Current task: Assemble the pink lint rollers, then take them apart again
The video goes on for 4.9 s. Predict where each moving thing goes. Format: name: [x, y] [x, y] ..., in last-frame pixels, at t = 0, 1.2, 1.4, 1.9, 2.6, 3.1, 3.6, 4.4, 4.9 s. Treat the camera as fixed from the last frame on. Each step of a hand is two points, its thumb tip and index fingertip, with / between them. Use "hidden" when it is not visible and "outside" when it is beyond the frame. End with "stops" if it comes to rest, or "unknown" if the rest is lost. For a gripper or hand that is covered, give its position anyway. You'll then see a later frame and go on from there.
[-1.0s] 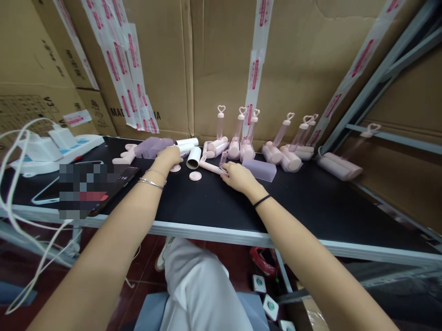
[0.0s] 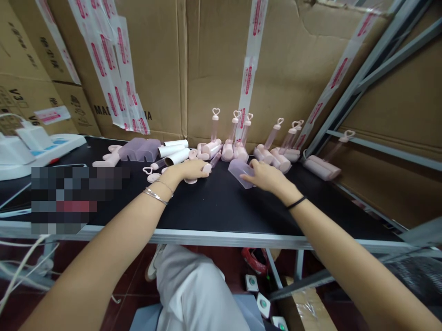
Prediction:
translucent purple roller cover: [241, 172] [230, 173] [209, 167] [207, 164] [204, 152] [180, 157] [189, 155] stops
pink roller frame: [206, 169] [198, 151] [197, 149] [169, 161] stops
translucent purple roller cover: [281, 163] [281, 163] [281, 163] [281, 163] [281, 167] [282, 143] [235, 159] [234, 168] [258, 150]
pink roller frame: hidden hidden hidden hidden [282, 163] [279, 150] [218, 149] [224, 162] [218, 153]
thin metal prying tool: hidden hidden hidden hidden hidden [305, 176] [259, 189] hidden hidden
left hand: [209, 176]/[209, 175] [192, 174]/[190, 163] [193, 168]/[188, 158] [208, 193]/[204, 194] [205, 171]/[206, 172] [209, 158]/[212, 149] [233, 168]/[223, 141] [231, 161]/[228, 155] [213, 166]/[215, 162]
right hand: [242, 176]/[250, 168] [222, 178]/[229, 168] [210, 177]/[211, 163] [277, 144]/[273, 140] [276, 165]/[287, 166] [296, 141]/[297, 150] [237, 155]/[237, 164] [226, 176]/[225, 150] [251, 155]/[258, 132]

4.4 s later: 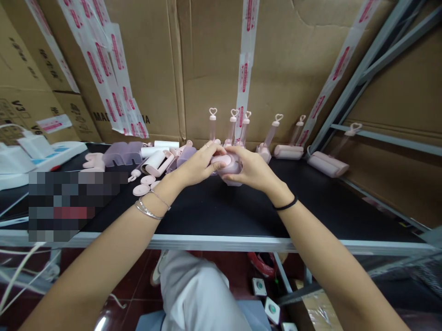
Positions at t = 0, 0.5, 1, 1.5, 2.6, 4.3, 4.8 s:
translucent purple roller cover: [232, 168] [254, 148] [207, 169] stops
white lint roll: hidden [227, 157] [205, 125] [229, 168] [246, 155] [208, 160] [208, 160]
pink roller frame: [222, 163] [217, 153] [195, 134] [220, 170] [199, 190] stops
round pink end cap: hidden hidden hidden hidden [258, 140] [227, 175] [227, 175]
thin metal prying tool: hidden hidden hidden hidden [258, 173] [226, 166] [226, 167]
left hand: [228, 162]/[226, 155] [211, 167]/[213, 163] [208, 147]/[204, 147] [223, 148]/[221, 151] [212, 145]/[208, 141] [209, 147]/[205, 145] unknown
right hand: [224, 177]/[222, 150] [249, 154]/[256, 129] [224, 163]/[220, 143] [223, 179]/[225, 164] [245, 148]/[250, 144] [230, 168]/[225, 168] [228, 168]/[222, 168]

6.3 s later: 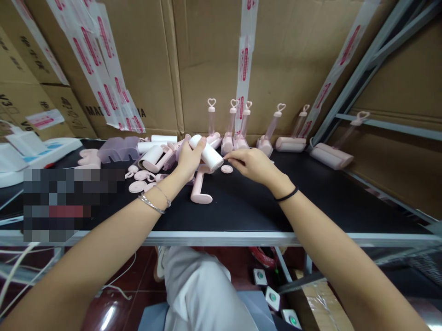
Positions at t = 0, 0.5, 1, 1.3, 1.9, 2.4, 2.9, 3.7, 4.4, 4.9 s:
translucent purple roller cover: [204, 162] [204, 162] [204, 162] [204, 162] [204, 162] [204, 162] [204, 162] [204, 162] [204, 162] [185, 155]
white lint roll: hidden hidden [206, 148] [217, 147] [237, 161] [234, 160] [169, 169] stops
pink roller frame: [198, 186] [198, 186] [198, 186] [198, 186] [198, 186] [211, 147] [210, 145] [222, 162] [235, 165] [226, 164]
roller handle with heart loop: hidden hidden hidden hidden [185, 176] [198, 152] [199, 153] [211, 163] [222, 160] [213, 159]
thin metal prying tool: [225, 159] [225, 159] hidden hidden hidden hidden [255, 183] hidden hidden hidden
right hand: [229, 160]/[222, 162] [228, 162]/[223, 163] [227, 159]/[225, 146] [227, 164]/[225, 144] [239, 155]/[245, 155] [238, 161]/[241, 161] [230, 155]/[227, 163] [222, 165]/[224, 163] [235, 165]/[235, 164] [222, 164]/[226, 167]

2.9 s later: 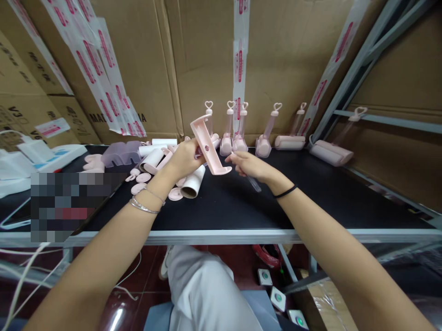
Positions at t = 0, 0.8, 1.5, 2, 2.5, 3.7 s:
translucent purple roller cover: [199, 164] [199, 164] [199, 164] [183, 158] [188, 161] [188, 161]
pink roller frame: [208, 147] [220, 163] [233, 165] [224, 165] stops
roller handle with heart loop: [197, 154] [210, 164] [220, 161] [212, 160] [212, 166] [212, 167]
thin metal prying tool: [253, 182] hidden hidden hidden hidden [226, 169]
left hand: [207, 157]/[205, 153] [219, 163]/[222, 159] [231, 178]/[235, 172] [198, 166]/[201, 162] [220, 167]/[225, 160] [223, 166]/[225, 164]
right hand: [228, 155]/[225, 164] [219, 166]/[222, 164] [234, 165]/[233, 165] [220, 165]/[224, 167] [222, 163]/[226, 167] [229, 172]/[226, 173]

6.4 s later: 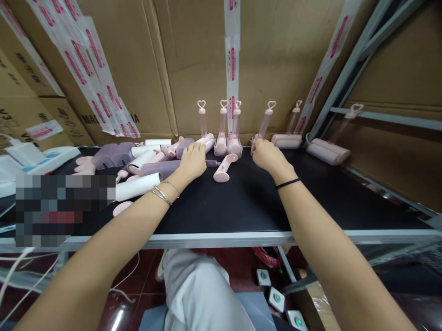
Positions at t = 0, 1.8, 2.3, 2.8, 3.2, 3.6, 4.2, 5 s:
roller handle with heart loop: [211, 164] [195, 162] [195, 162] hidden hidden hidden hidden hidden
translucent purple roller cover: [327, 153] [263, 169] [224, 165] [238, 148] [240, 155] [246, 163] [271, 174] [271, 174]
white lint roll: hidden hidden hidden hidden [233, 162] [229, 154] [227, 166] [225, 170]
pink roller frame with heart handle: [331, 146] [269, 158] [231, 155] [218, 148] [218, 159] [217, 148] [213, 165] [212, 175]
left hand: [200, 157]/[204, 148] [224, 179]/[227, 179] [210, 166]/[207, 161] [233, 161]/[227, 147] [224, 166]/[213, 157] [222, 161]/[215, 144] [223, 155]/[229, 138] [217, 157]/[226, 155]
right hand: [259, 152]/[253, 150] [264, 178]/[271, 167] [229, 161]/[236, 169] [244, 136]/[235, 148] [233, 159]/[243, 144] [247, 172]/[243, 151] [216, 173]/[222, 152] [218, 175]/[219, 162]

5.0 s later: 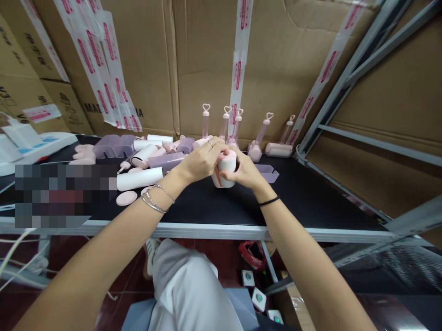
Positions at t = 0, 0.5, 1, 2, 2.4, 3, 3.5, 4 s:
white lint roll: [227, 169] [235, 161] [226, 153] [219, 157] [217, 150] [219, 149] [236, 152] [229, 166]
pink roller frame with heart handle: [216, 172] [208, 174] [213, 179] [213, 179] [213, 179] [213, 179] [209, 171] [209, 160]
round pink end cap: [227, 154] [246, 145] [234, 143] [227, 151] [227, 161] [228, 176] stops
thin metal prying tool: hidden [242, 179] [246, 181] [231, 159] [234, 156] [231, 153] hidden hidden
left hand: [221, 157]/[228, 156] [213, 148]/[221, 143] [225, 167]/[226, 137] [213, 168]/[221, 142] [215, 162]/[215, 138] [220, 160]/[219, 137] [204, 163]/[206, 158] [201, 166]/[202, 164]
right hand: [220, 173]/[221, 162] [231, 157]/[239, 148] [236, 145]/[235, 147] [234, 159]/[228, 164] [237, 155]/[233, 160] [227, 157]/[228, 155] [235, 158]/[241, 147] [232, 168]/[232, 159]

